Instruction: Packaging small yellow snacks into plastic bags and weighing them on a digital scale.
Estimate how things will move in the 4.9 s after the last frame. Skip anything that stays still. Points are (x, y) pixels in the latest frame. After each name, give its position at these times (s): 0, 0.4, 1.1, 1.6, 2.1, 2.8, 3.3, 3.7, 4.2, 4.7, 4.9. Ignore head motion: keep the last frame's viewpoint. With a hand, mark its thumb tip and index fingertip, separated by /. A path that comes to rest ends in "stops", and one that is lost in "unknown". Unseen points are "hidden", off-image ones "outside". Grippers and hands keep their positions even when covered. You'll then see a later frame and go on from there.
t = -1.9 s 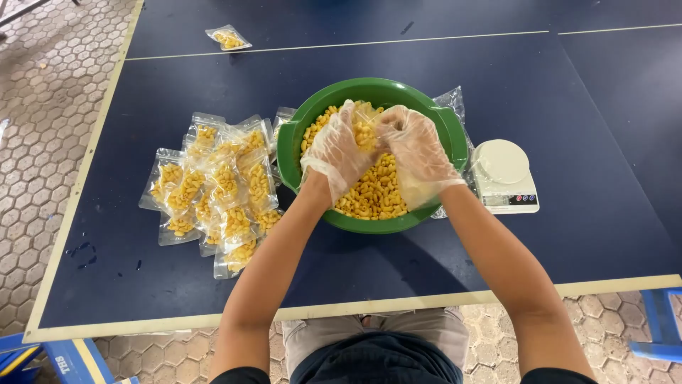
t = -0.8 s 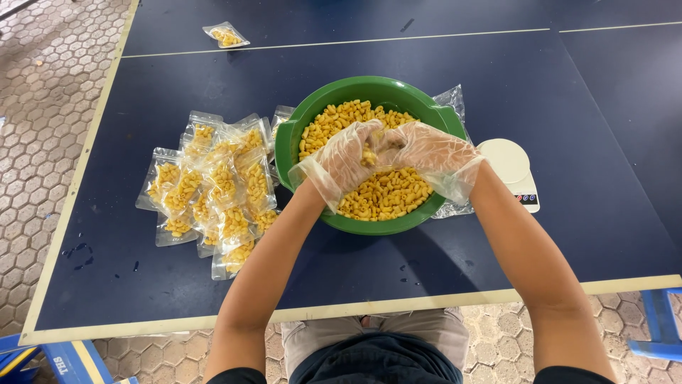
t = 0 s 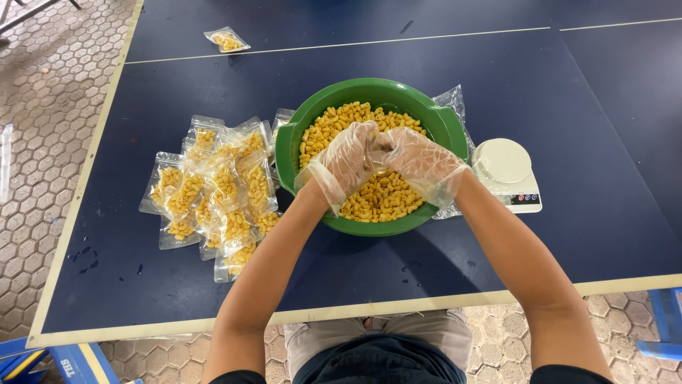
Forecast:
clear zip bag of yellow snacks: (375, 154) (374, 154) (390, 123) (541, 161) (515, 163) (519, 161) (509, 157) (528, 103) (374, 151) (380, 175) (382, 178)
left hand: (392, 155)/(385, 140) (384, 156)/(377, 135) (403, 152)/(365, 87) (375, 147)/(346, 101) (376, 145)/(349, 101) (374, 145)/(348, 101) (375, 146)/(348, 102) (397, 151)/(380, 120) (360, 125)/(363, 125) (371, 143)/(372, 141) (369, 143)/(370, 145)
right hand: (377, 162)/(374, 158) (383, 150)/(374, 144) (421, 112)/(414, 118) (561, 128)/(553, 139) (537, 129)/(538, 139) (524, 144)/(554, 138) (492, 153)/(520, 125) (494, 110)/(558, 56) (376, 146)/(408, 93) (377, 140)/(374, 137) (379, 141)/(375, 140)

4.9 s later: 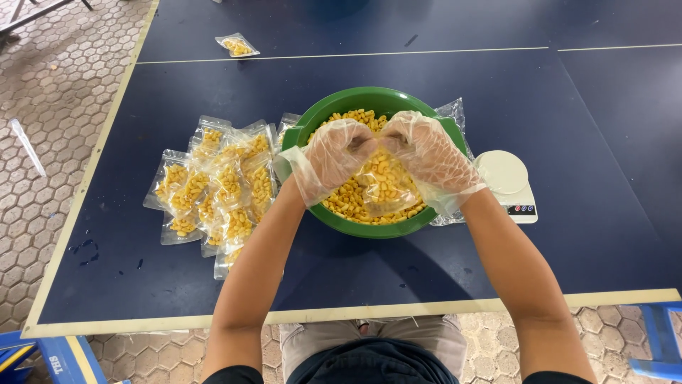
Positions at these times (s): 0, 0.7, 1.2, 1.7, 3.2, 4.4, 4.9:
clear zip bag of yellow snacks: (384, 178) (349, 154) (225, 160) (253, 164) stops
clear zip bag for yellow snacks: hidden hidden hidden hidden (402, 139) (381, 158) (379, 159)
left hand: (372, 146)/(373, 148) (326, 118)/(326, 132) (206, 139)/(214, 143) (228, 126)/(214, 122) (429, 163)/(378, 89) (401, 180)/(387, 133) (393, 177)/(388, 135)
right hand: (382, 144)/(378, 143) (372, 127)/(367, 127) (469, 122)/(460, 122) (475, 158)/(469, 157) (412, 154)/(412, 153) (393, 154)/(383, 151) (391, 157)/(388, 157)

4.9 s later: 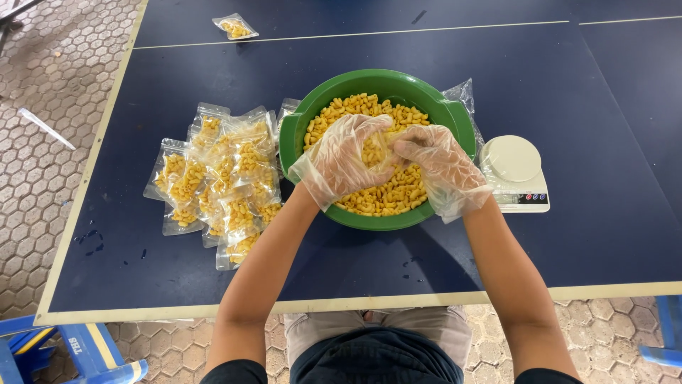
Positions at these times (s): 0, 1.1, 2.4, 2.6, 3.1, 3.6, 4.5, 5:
clear zip bag for yellow snacks: (379, 149) (381, 151) (388, 150) (389, 116) (399, 125) (365, 113) (383, 152) (388, 161)
left hand: (395, 168)/(389, 123) (396, 179)/(396, 128) (408, 183)/(393, 116) (405, 171)/(380, 146) (384, 143)/(379, 161) (373, 148)/(361, 162) (398, 174)/(387, 124) (406, 188)/(392, 128)
right hand: (392, 147)/(389, 146) (389, 147)/(392, 145) (397, 152)/(400, 161) (411, 134)/(424, 150) (389, 144)/(404, 162) (387, 147)/(401, 157) (392, 155)/(384, 155) (386, 146)/(394, 159)

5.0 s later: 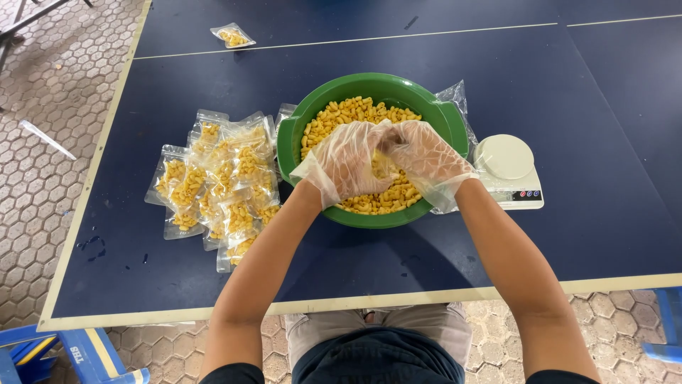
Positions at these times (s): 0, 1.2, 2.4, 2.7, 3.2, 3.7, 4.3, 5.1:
clear zip bag for yellow snacks: (382, 160) (376, 152) (367, 130) (367, 131) (368, 130) (367, 131) (362, 134) (364, 129)
handful of yellow snacks: hidden hidden (379, 95) (378, 100) (375, 105) (368, 125) hidden hidden
left hand: (399, 186)/(385, 128) (397, 174)/(392, 132) (385, 145)/(363, 110) (386, 144)/(363, 112) (385, 146)/(362, 110) (383, 144)/(362, 108) (386, 153)/(371, 115) (389, 142)/(368, 117)
right hand: (379, 145)/(387, 158) (379, 137)/(387, 144) (364, 102)/(364, 98) (365, 110)/(358, 105) (372, 111)/(367, 100) (378, 126)/(367, 124) (361, 125)/(370, 134) (377, 128)/(375, 114)

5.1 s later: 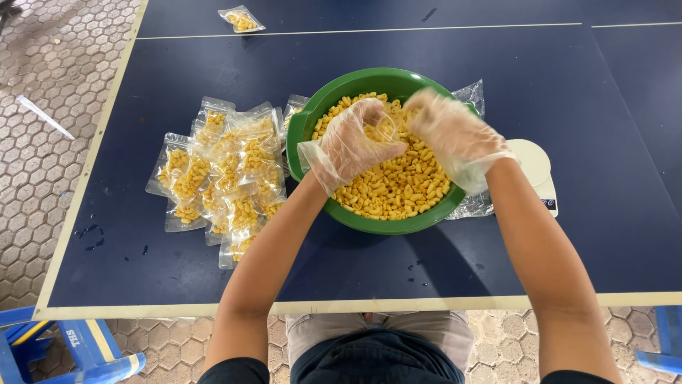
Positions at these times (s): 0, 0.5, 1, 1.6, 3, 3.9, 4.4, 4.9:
clear zip bag for yellow snacks: (383, 130) (383, 132) (384, 133) (385, 132) (388, 128) (390, 124) (386, 128) (395, 141)
left hand: (408, 146)/(387, 117) (407, 148)/(385, 116) (406, 151)/(386, 119) (405, 145)/(386, 120) (408, 140)/(392, 113) (414, 135)/(389, 108) (410, 139)/(395, 113) (390, 114)/(390, 112)
right hand: (399, 132)/(397, 116) (401, 160)/(398, 154) (391, 125)/(391, 120) (395, 97)/(390, 105) (398, 133)/(393, 125) (409, 114)/(407, 119) (387, 131)/(386, 120) (418, 119)/(411, 116)

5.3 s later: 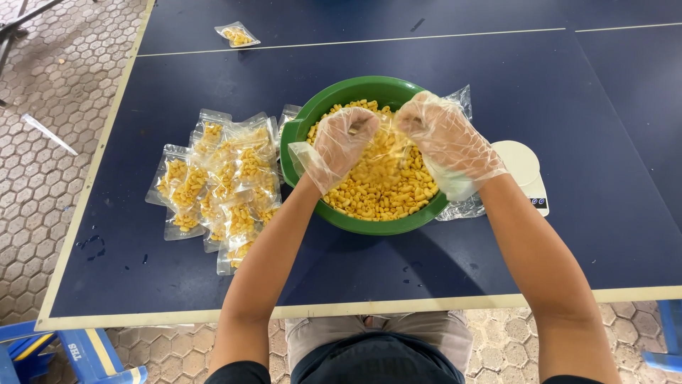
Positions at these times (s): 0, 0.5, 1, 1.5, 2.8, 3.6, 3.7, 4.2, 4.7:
clear zip bag for yellow snacks: (382, 151) (373, 155) (390, 137) (546, 122) (528, 168) (519, 168) (519, 166) (489, 110) (374, 158)
left hand: (380, 120)/(379, 119) (379, 121)/(379, 119) (378, 103)/(382, 104) (376, 145)/(370, 130) (371, 141)/(359, 124) (369, 141)/(358, 124) (369, 140)/(358, 124) (411, 158)/(402, 120) (370, 130)/(369, 128)
right hand: (396, 120)/(395, 127) (391, 144)/(386, 134) (407, 126)/(407, 123) (570, 109)/(567, 123) (538, 149)/(560, 148) (499, 163)/(538, 142) (503, 161)/(539, 134) (459, 124)/(530, 62) (376, 131)/(387, 122)

